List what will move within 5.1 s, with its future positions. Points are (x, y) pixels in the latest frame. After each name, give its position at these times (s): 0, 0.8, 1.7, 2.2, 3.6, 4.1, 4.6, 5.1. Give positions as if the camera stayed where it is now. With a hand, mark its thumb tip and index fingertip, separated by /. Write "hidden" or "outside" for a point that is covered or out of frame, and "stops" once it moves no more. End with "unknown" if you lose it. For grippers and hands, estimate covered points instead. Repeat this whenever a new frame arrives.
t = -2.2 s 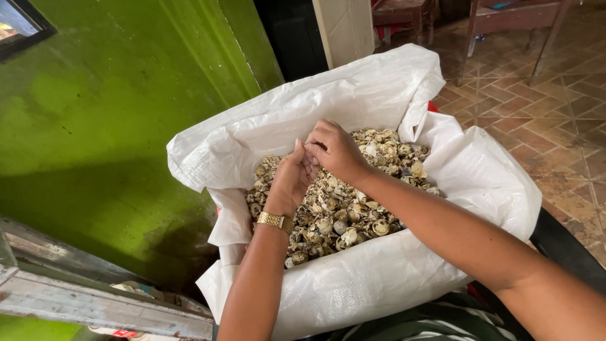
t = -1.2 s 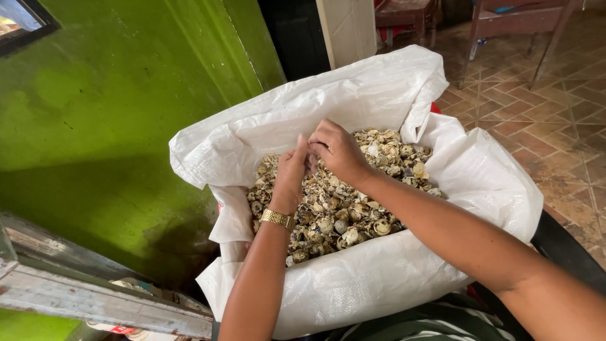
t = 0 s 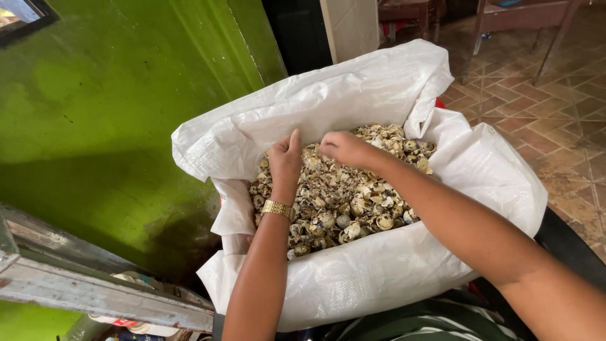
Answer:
left hand: (299, 134)/(303, 154) (330, 151)/(320, 136) (314, 143)/(322, 150) (307, 140)/(316, 153) (297, 132)/(325, 149) (306, 134)/(318, 142) (305, 135)/(313, 141) (307, 134)/(319, 145)
right hand: (322, 151)/(322, 156) (316, 133)/(322, 143) (316, 137)/(317, 139) (307, 144)/(306, 141) (306, 148)/(305, 140) (309, 140)/(309, 138) (309, 138)/(307, 134) (309, 143)/(312, 138)

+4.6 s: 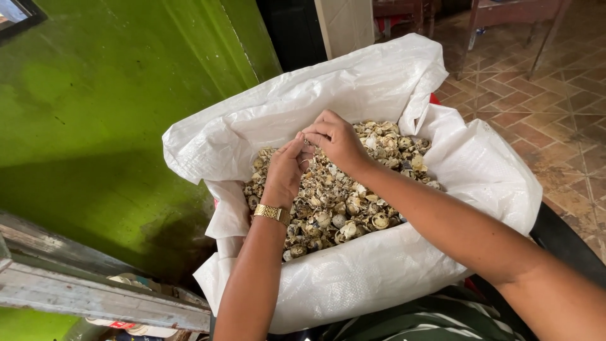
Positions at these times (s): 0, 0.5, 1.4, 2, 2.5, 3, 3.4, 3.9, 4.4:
left hand: (301, 134)/(309, 139) (303, 132)/(315, 143) (301, 137)/(306, 143) (292, 136)/(300, 143) (305, 133)/(316, 143) (305, 139)/(314, 144) (305, 140)/(313, 143) (302, 150)/(302, 156) (271, 141)/(275, 143)
right hand: (305, 136)/(303, 132) (305, 141)/(308, 136) (303, 141)/(301, 139) (296, 149)/(297, 140) (306, 131)/(313, 140) (314, 134)/(315, 144) (313, 137)/(310, 137) (306, 138)/(325, 151) (301, 201)/(301, 201)

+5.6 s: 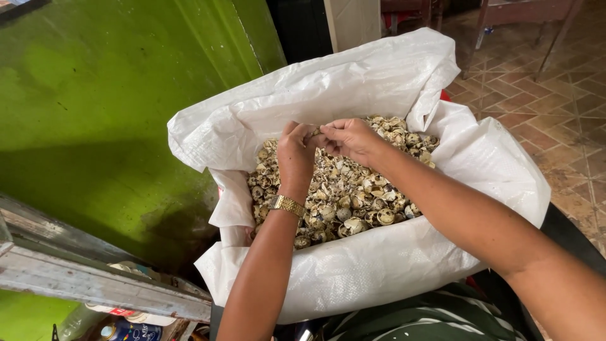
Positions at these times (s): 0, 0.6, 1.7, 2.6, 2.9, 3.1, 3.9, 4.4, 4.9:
left hand: (327, 138)/(318, 130) (317, 130)/(318, 133) (311, 128)/(314, 127) (309, 133)/(314, 137) (313, 127)/(322, 137) (314, 127)/(321, 136) (312, 127)/(320, 139) stops
right hand: (320, 127)/(321, 133) (317, 128)/(318, 129) (315, 132)/(313, 130) (308, 138)/(308, 136) (315, 134)/(319, 129) (315, 131)/(315, 130) (314, 135)/(320, 134) (306, 140)/(308, 134) (314, 131)/(320, 133)

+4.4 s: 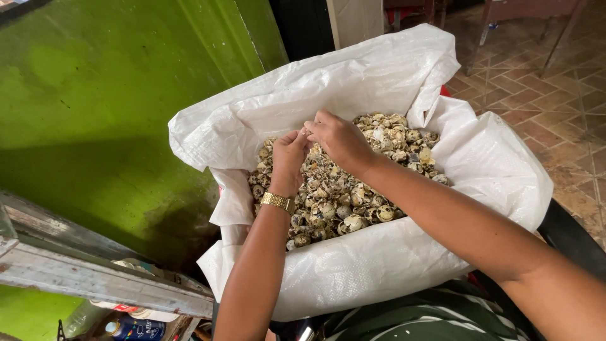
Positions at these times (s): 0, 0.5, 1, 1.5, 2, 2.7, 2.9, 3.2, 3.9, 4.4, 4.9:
speckled quail eggshell: (306, 131) (311, 129) (320, 123) (312, 124) (309, 130) (313, 128) (311, 129) (317, 127) (323, 127) (321, 122) (311, 123)
left hand: (307, 127)/(313, 135) (308, 127)/(319, 139) (327, 129)/(320, 115) (309, 118)/(311, 124) (308, 123)/(317, 130) (310, 126)/(311, 131) (307, 120)/(319, 130) (314, 121)/(327, 132) (318, 121)/(332, 137) (332, 129)/(325, 120) (297, 119)/(309, 135)
right hand: (306, 138)/(308, 132) (314, 129)/(320, 131) (324, 117)/(318, 127) (318, 117)/(313, 131) (306, 129)/(306, 124) (302, 133)/(306, 125) (309, 128)/(312, 125) (316, 118)/(320, 124) (321, 113)/(325, 124) (321, 112)/(322, 128) (319, 114)/(319, 136)

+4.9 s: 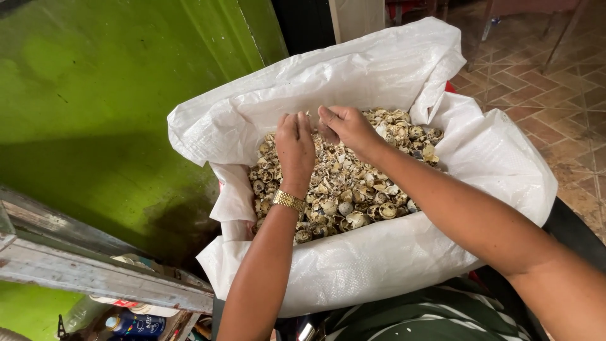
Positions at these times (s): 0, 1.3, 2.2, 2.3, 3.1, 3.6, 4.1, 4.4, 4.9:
speckled quail eggshell: hidden hidden hidden hidden hidden (320, 149) (323, 145) (316, 129) (312, 125)
left hand: (299, 112)/(311, 129) (315, 117)/(315, 128) (319, 131)/(312, 134) (319, 131)/(313, 133) (290, 128)/(289, 138) (323, 165)/(316, 159) (325, 151)/(323, 158) (316, 133)/(320, 137) (311, 117)/(318, 122)
right hand: (321, 107)/(321, 130) (320, 119)/(325, 120) (324, 114)/(320, 117) (328, 118)/(320, 116) (301, 195)/(288, 189) (316, 142)/(320, 149) (324, 140)/(325, 153) (318, 123)/(319, 128) (309, 129)/(307, 123)

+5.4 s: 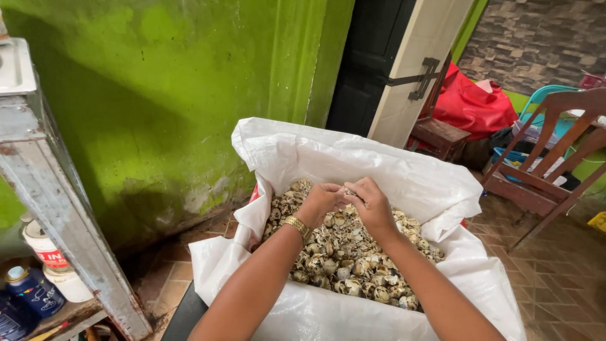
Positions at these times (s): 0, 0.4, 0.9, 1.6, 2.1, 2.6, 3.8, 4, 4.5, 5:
left hand: (346, 190)/(347, 192) (354, 191)/(358, 201) (353, 188)/(354, 195) (347, 187)/(347, 201) (350, 183)/(357, 199) (344, 185)/(344, 191) (329, 194)/(331, 197) (330, 222)/(321, 222) (343, 209)/(337, 212) (342, 192)/(343, 195)
right hand: (342, 196)/(342, 189) (352, 190)/(355, 195) (348, 191)/(343, 188) (345, 199)/(343, 197) (354, 188)/(353, 191) (355, 194)/(352, 191) (355, 208)/(351, 202) (339, 237)/(334, 212) (357, 211)/(356, 211) (346, 202)/(342, 190)

